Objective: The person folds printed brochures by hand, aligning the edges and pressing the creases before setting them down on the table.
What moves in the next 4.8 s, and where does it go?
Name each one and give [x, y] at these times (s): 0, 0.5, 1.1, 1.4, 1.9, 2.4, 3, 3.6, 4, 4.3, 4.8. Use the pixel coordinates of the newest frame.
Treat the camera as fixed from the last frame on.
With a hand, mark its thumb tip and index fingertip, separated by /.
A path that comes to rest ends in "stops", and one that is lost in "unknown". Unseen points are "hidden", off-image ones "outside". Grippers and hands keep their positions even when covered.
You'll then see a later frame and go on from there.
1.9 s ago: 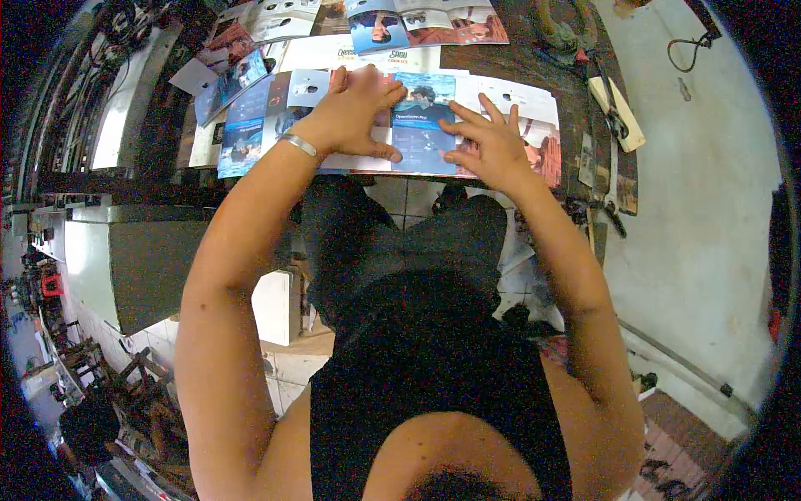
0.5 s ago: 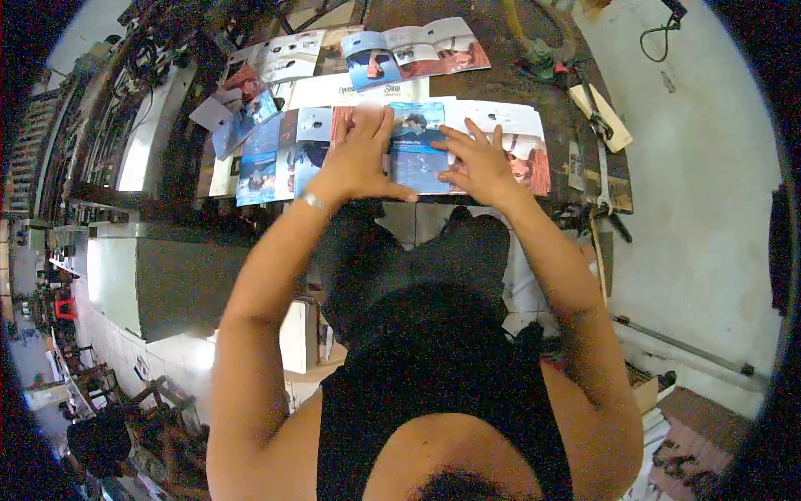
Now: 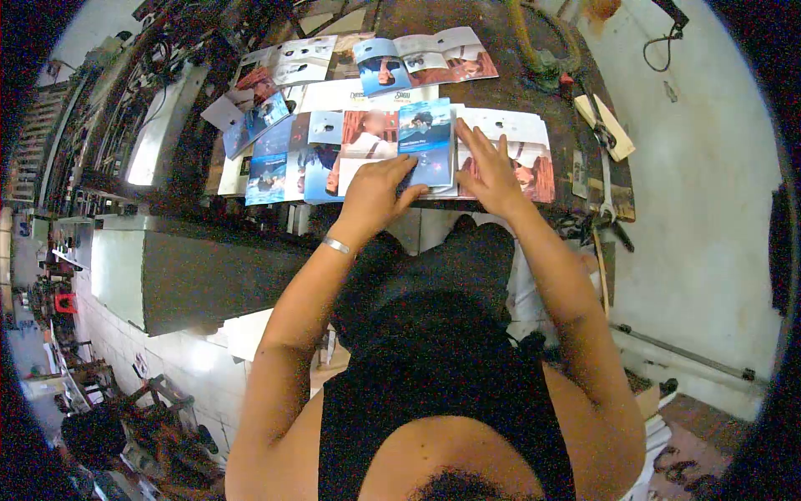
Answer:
folded printed brochure: [398, 150] [395, 151] [401, 147] [431, 145] [441, 154] [409, 161] [407, 162] [447, 125] [441, 158] [390, 186] [406, 188]
left hand: [424, 191]/[414, 156] [383, 170]/[376, 165] [403, 177]/[399, 162] [477, 212]/[495, 187] [480, 212]/[498, 176] [421, 223]/[416, 197] [395, 217]/[402, 214] [424, 223]/[420, 201] [345, 179]/[406, 162] [347, 196]/[387, 178] [410, 192]/[402, 175]
right hand: [450, 176]/[461, 124] [445, 187]/[448, 146] [485, 158]/[488, 112] [502, 161]/[496, 139] [519, 165]/[510, 147] [478, 164]/[510, 109] [458, 204]/[450, 164] [523, 143]/[497, 155] [469, 197]/[462, 157] [448, 236]/[450, 181] [439, 217]/[446, 148]

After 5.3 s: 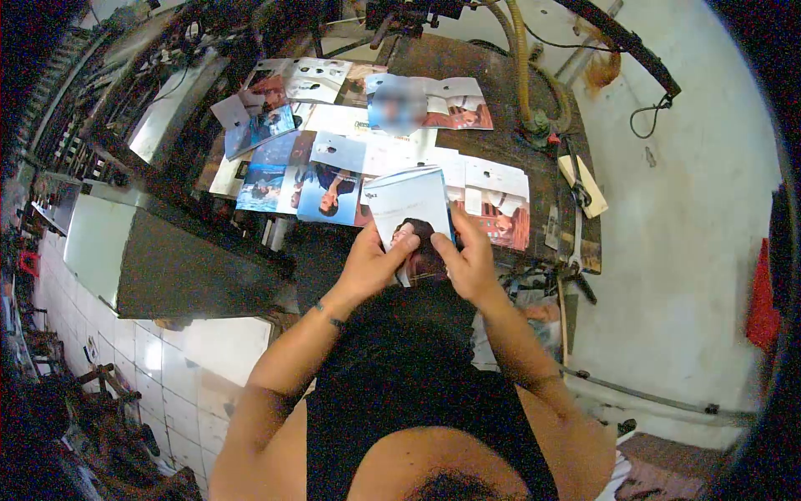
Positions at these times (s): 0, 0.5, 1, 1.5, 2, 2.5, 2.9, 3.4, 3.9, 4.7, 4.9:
folded printed brochure: [411, 223] [446, 177] [435, 182] [428, 191] [423, 192] [428, 192] [423, 193] [424, 193] [423, 194] [427, 190] [437, 192]
left hand: [415, 239]/[410, 217] [398, 213]/[362, 173] [417, 206]/[388, 156] [407, 238]/[396, 190] [407, 236]/[400, 203] [408, 235]/[403, 204] [410, 235]/[400, 192] [409, 238]/[406, 207] [408, 236]/[405, 211] stops
right hand: [431, 239]/[447, 187] [478, 202]/[507, 176] [450, 193]/[461, 156] [435, 202]/[440, 168] [432, 207]/[436, 170] [441, 201]/[446, 165] [432, 209]/[435, 169] [427, 211]/[425, 173] [423, 213]/[422, 174] [442, 232]/[453, 181] [444, 228]/[467, 184]

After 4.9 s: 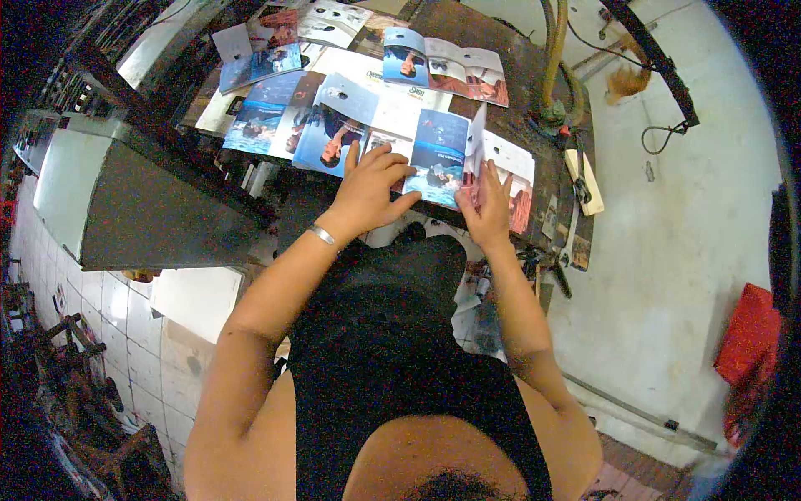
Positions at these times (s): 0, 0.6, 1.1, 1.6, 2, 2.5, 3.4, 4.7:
left hand: [409, 195]/[411, 171] [443, 174]/[456, 140] [437, 165]/[452, 131] [423, 190]/[464, 117] [420, 195]/[461, 120] [418, 199]/[460, 125] unknown
right hand: [448, 198]/[479, 157] [467, 173]/[522, 151] [447, 189]/[454, 162] [448, 191]/[450, 142] [450, 192]/[451, 141] [448, 217]/[459, 182] [445, 234]/[456, 193] [474, 158]/[464, 142]

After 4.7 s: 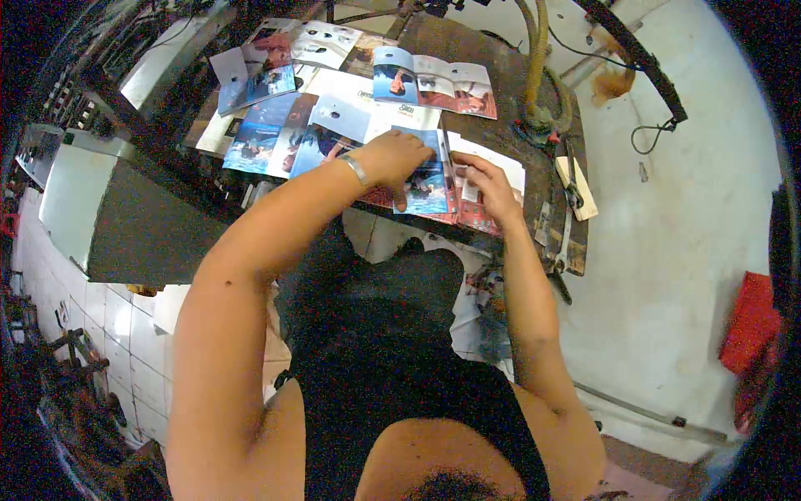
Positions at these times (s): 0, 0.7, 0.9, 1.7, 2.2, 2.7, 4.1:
left hand: [395, 208]/[426, 159] [393, 197]/[401, 133] [392, 194]/[399, 129] [390, 196]/[409, 154] [392, 192]/[408, 157] [389, 195]/[402, 164] [395, 195]/[395, 135]
right hand: [463, 170]/[452, 155] [421, 191]/[423, 147] [420, 195]/[419, 152] [418, 195]/[411, 159] [442, 186]/[433, 151] [425, 196]/[417, 156] unknown

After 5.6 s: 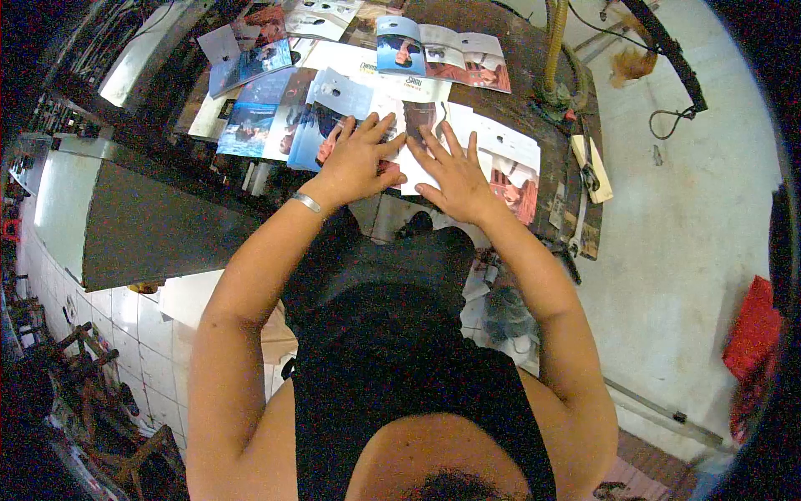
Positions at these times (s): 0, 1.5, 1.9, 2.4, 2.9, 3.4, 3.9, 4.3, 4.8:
left hand: [401, 178]/[404, 138] [400, 179]/[402, 137] [400, 180]/[402, 136] [401, 178]/[402, 134] [399, 180]/[401, 137] [400, 176]/[406, 136] [403, 181]/[441, 155] stops

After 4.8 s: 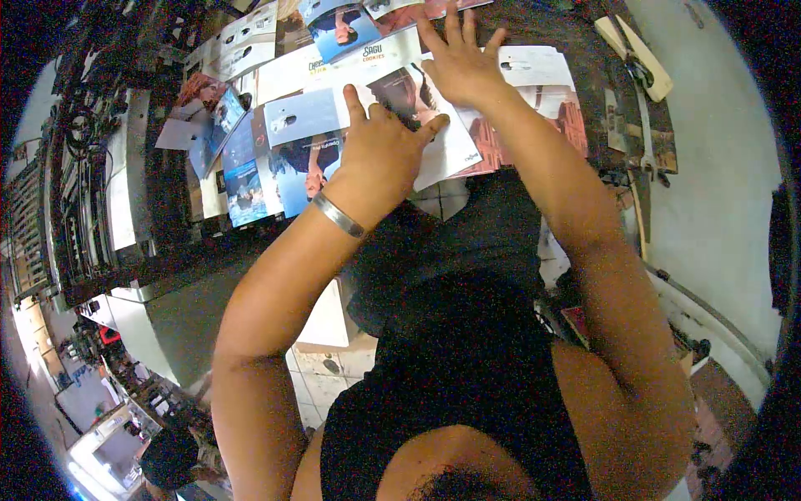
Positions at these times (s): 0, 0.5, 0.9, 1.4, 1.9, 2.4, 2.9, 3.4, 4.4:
folded printed brochure: [424, 125] [426, 123] [423, 125] [424, 127] [408, 205] [392, 199] [393, 197] [385, 189] [410, 168]
left hand: [404, 158]/[437, 125] [404, 162]/[439, 123] [404, 154]/[435, 127] [422, 191]/[430, 125] [344, 199]/[342, 173] [312, 187]/[315, 168] [388, 211]/[381, 189] [382, 213]/[364, 188] [237, 104]/[195, 90]
right hand: [425, 54]/[423, 8] [442, 82]/[421, 32] [482, 146]/[462, 95] [528, 153]/[561, 97] [467, 224]/[473, 135] [444, 239]/[445, 154] [452, 242]/[452, 145] [461, 225]/[475, 139] [421, 185]/[446, 87]

